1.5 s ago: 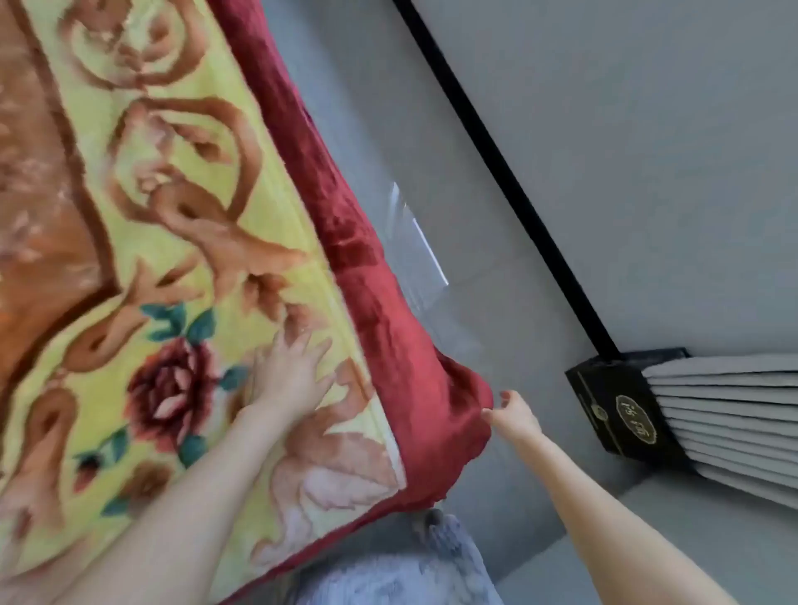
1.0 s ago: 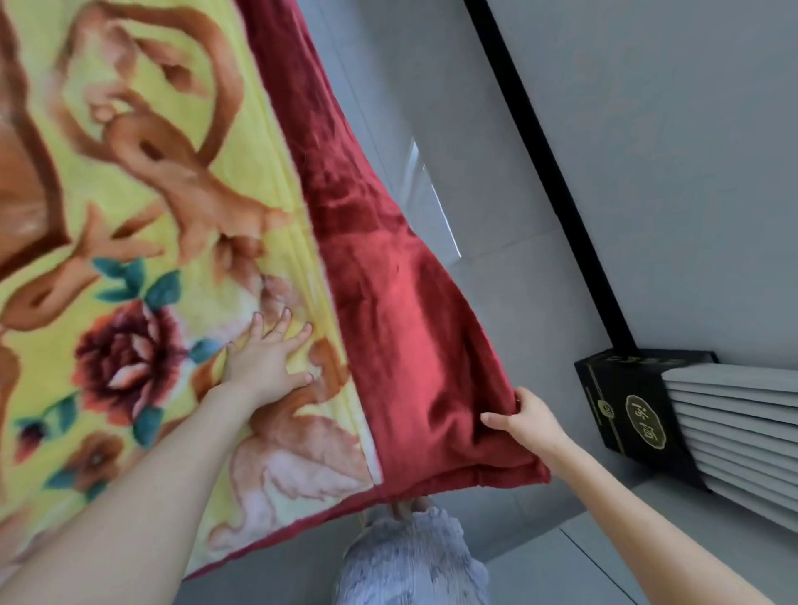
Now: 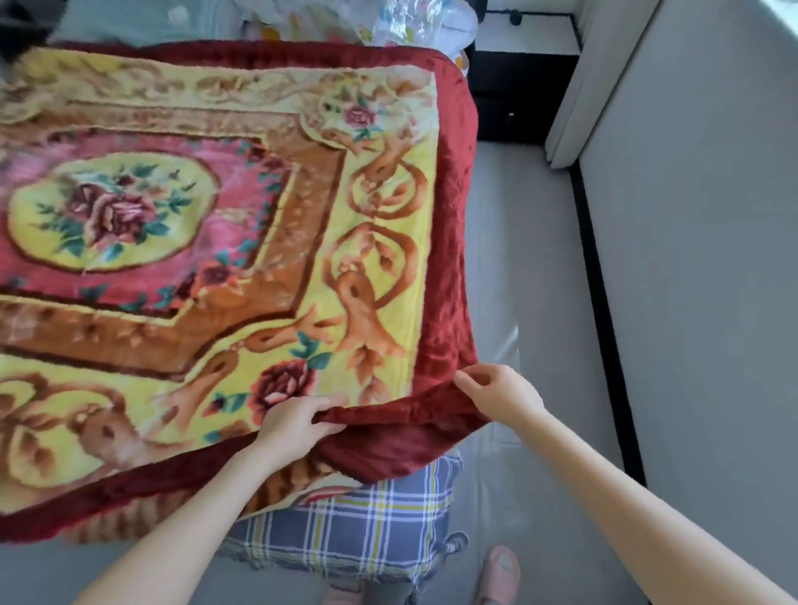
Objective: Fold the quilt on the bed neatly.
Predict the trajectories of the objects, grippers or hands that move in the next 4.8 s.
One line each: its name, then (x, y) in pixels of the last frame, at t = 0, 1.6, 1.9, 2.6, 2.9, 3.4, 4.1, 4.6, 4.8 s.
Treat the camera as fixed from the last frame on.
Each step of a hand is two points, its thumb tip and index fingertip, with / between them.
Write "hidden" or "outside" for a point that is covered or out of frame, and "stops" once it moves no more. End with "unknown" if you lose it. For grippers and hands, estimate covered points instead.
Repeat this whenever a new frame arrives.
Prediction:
red and yellow floral quilt: (187, 237) (300, 105) (322, 98) (283, 154) (294, 167) (303, 142) (331, 142) (356, 167) (370, 169)
right hand: (455, 374)/(453, 374) (467, 122)/(482, 132) (476, 115)/(494, 114) (385, 154)/(384, 146) (374, 153)/(373, 156) (392, 148)/(395, 151) (445, 165)/(445, 163) (456, 174)/(457, 172) (470, 176)/(467, 178)

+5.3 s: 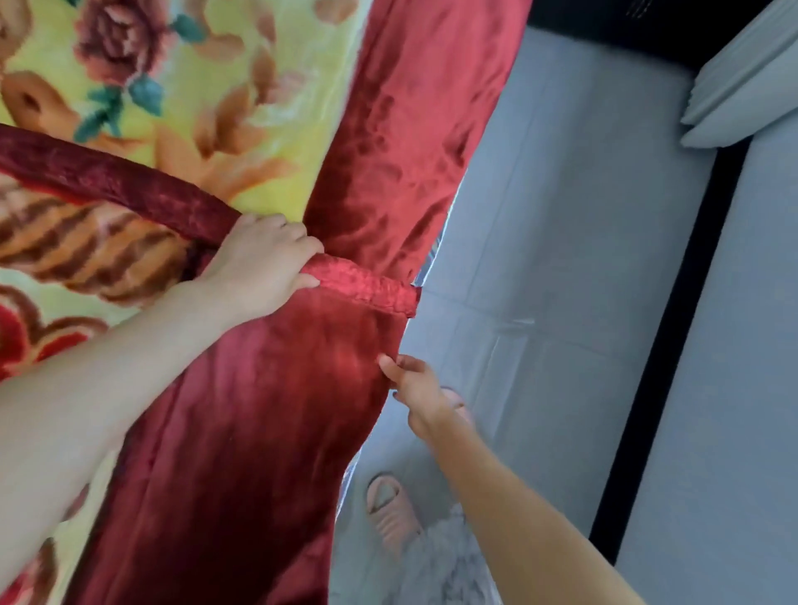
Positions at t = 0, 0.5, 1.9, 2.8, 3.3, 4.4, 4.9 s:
red and yellow floral quilt: (212, 250) (112, 210) outside outside (56, 80) stops
left hand: (313, 280)/(310, 246) (301, 263)/(307, 212) outside outside outside outside outside
right hand: (378, 366)/(386, 371) (405, 320)/(410, 314) outside outside/(13, 262) outside outside unknown

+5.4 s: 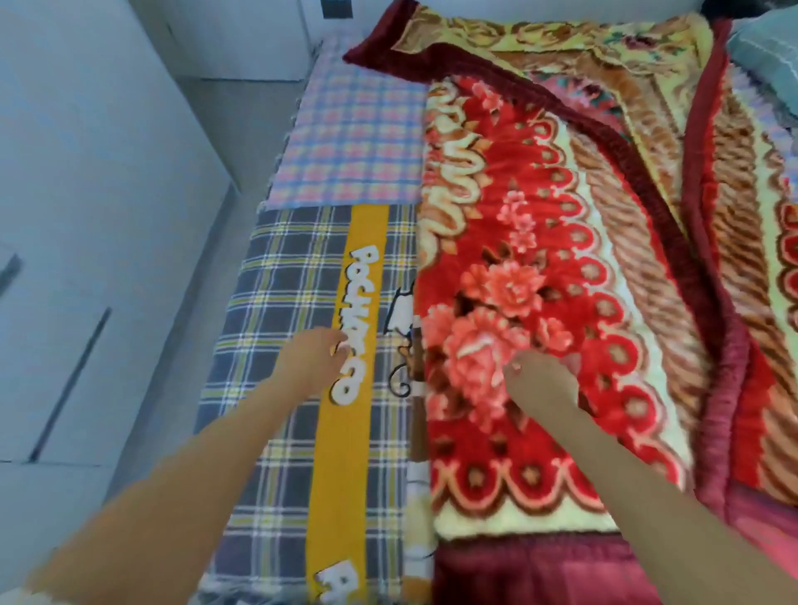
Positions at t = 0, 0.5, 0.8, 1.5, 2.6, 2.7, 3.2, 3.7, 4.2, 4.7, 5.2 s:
red and yellow floral quilt: (598, 250) (598, 250) (598, 250) (598, 250) (598, 250) (598, 250) outside outside outside outside outside
left hand: (348, 340)/(346, 330) (154, 320)/(161, 334) (118, 245)/(127, 256) (137, 40)/(143, 50) outside outside outside outside outside outside outside/(564, 1)
right hand: (510, 357)/(515, 361) (354, 388)/(350, 407) (297, 320)/(301, 342) (256, 120)/(245, 130) (338, 34)/(337, 44) (346, 37)/(344, 48) outside outside outside outside (459, 7)/(460, 2)

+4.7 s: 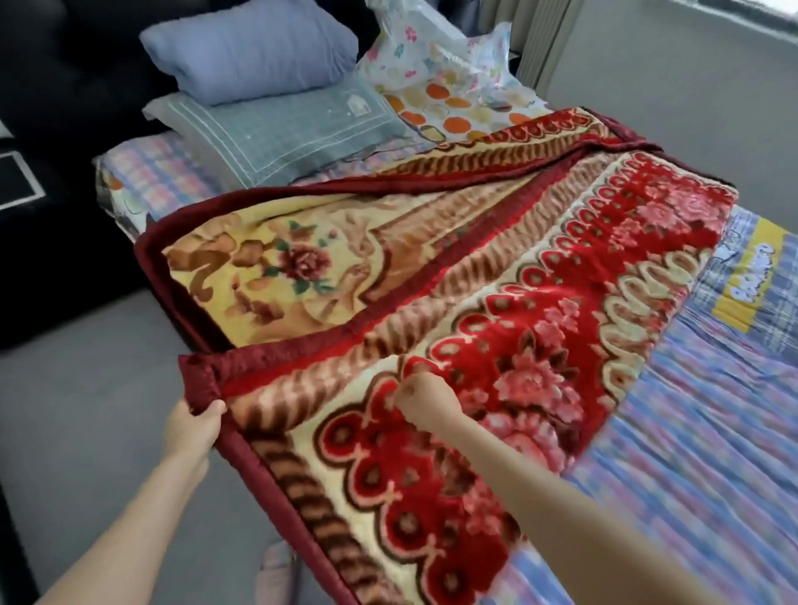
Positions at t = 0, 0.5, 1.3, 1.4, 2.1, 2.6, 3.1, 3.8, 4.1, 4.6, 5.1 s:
red and yellow floral quilt: (449, 299) (395, 300) (407, 340) (407, 340) (414, 255) (387, 190) (369, 200) (400, 199) (444, 231) (475, 285) (514, 335)
left hand: (222, 405)/(216, 401) (251, 387)/(245, 385) (308, 353)/(293, 351) (308, 355)/(289, 345) (255, 264)/(245, 259) (226, 199)/(221, 192) (222, 218)/(211, 215) (246, 219)/(246, 219) (319, 290)/(323, 280) (388, 397)/(396, 387) (492, 519)/(498, 504)
right hand: (408, 392)/(410, 407) (457, 522)/(455, 527) outside (468, 588)/outside (392, 329)/(397, 328) (303, 220)/(313, 223) (290, 243)/(299, 256) (281, 238)/(277, 262) (339, 242)/(344, 259) (437, 364)/(439, 366) (549, 462)/(558, 474)

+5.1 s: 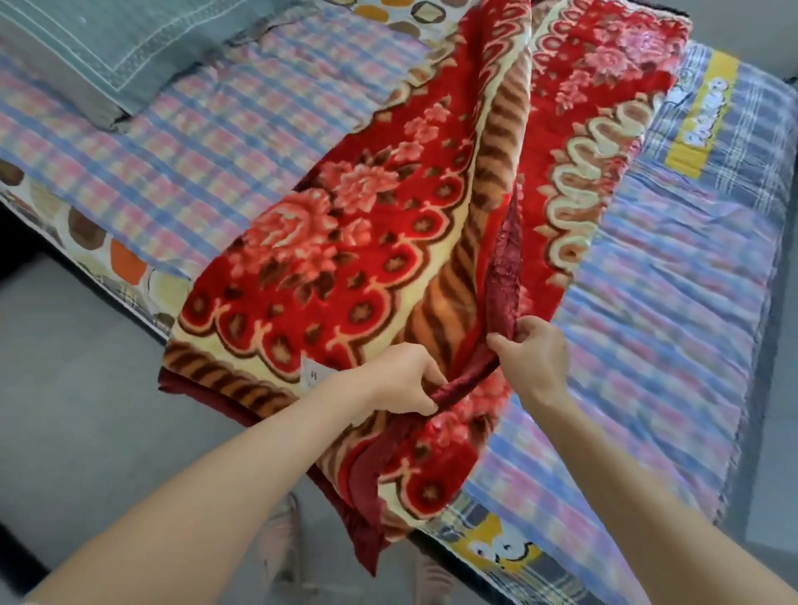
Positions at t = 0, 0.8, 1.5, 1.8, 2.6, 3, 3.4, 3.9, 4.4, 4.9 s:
red and yellow floral quilt: (449, 212) (403, 281) (509, 249) (341, 164) stops
left hand: (437, 403)/(445, 388) (441, 476)/(448, 472) (555, 405)/(536, 399) (772, 367)/(777, 379) outside outside outside outside outside outside
right hand: (494, 335)/(503, 345) (534, 366)/(546, 369) (649, 390)/(651, 407) outside outside outside outside outside outside outside

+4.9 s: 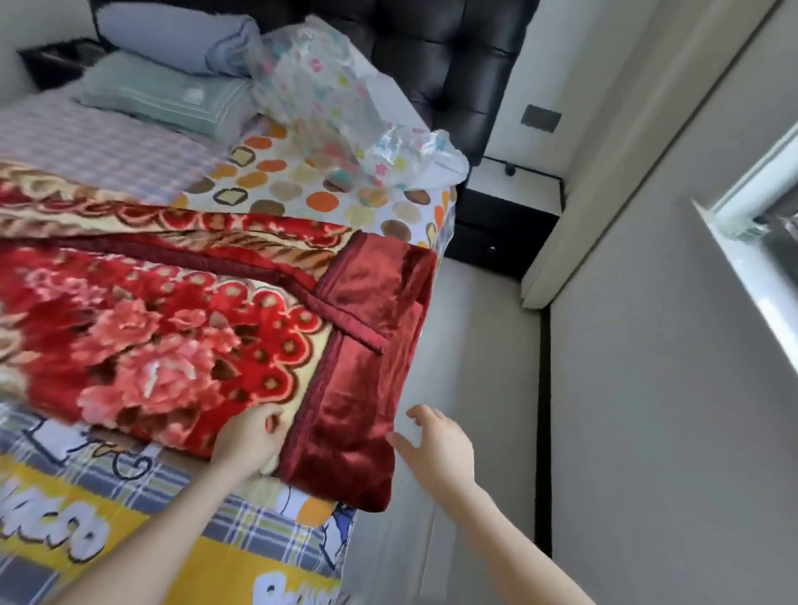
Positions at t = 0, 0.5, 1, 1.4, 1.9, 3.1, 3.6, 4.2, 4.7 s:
red and yellow floral quilt: (162, 318) (162, 318) (249, 287) (223, 261) (145, 330) (252, 304) (255, 298) (269, 306) (285, 311)
left hand: (287, 418)/(287, 408) (298, 379)/(285, 361) (289, 398)/(272, 376) (226, 333)/(254, 342) (169, 422)/(177, 424) (270, 467)/(278, 492) (293, 468)/(289, 488) (309, 480)/(308, 497) (318, 483)/(318, 493)
right hand: (389, 425)/(404, 407) (357, 338)/(364, 310) (361, 324)/(345, 311) (382, 336)/(355, 337) (375, 453)/(352, 461) (403, 322)/(405, 311) (396, 314)/(403, 295) (406, 321)/(401, 316) (413, 313)/(413, 311)

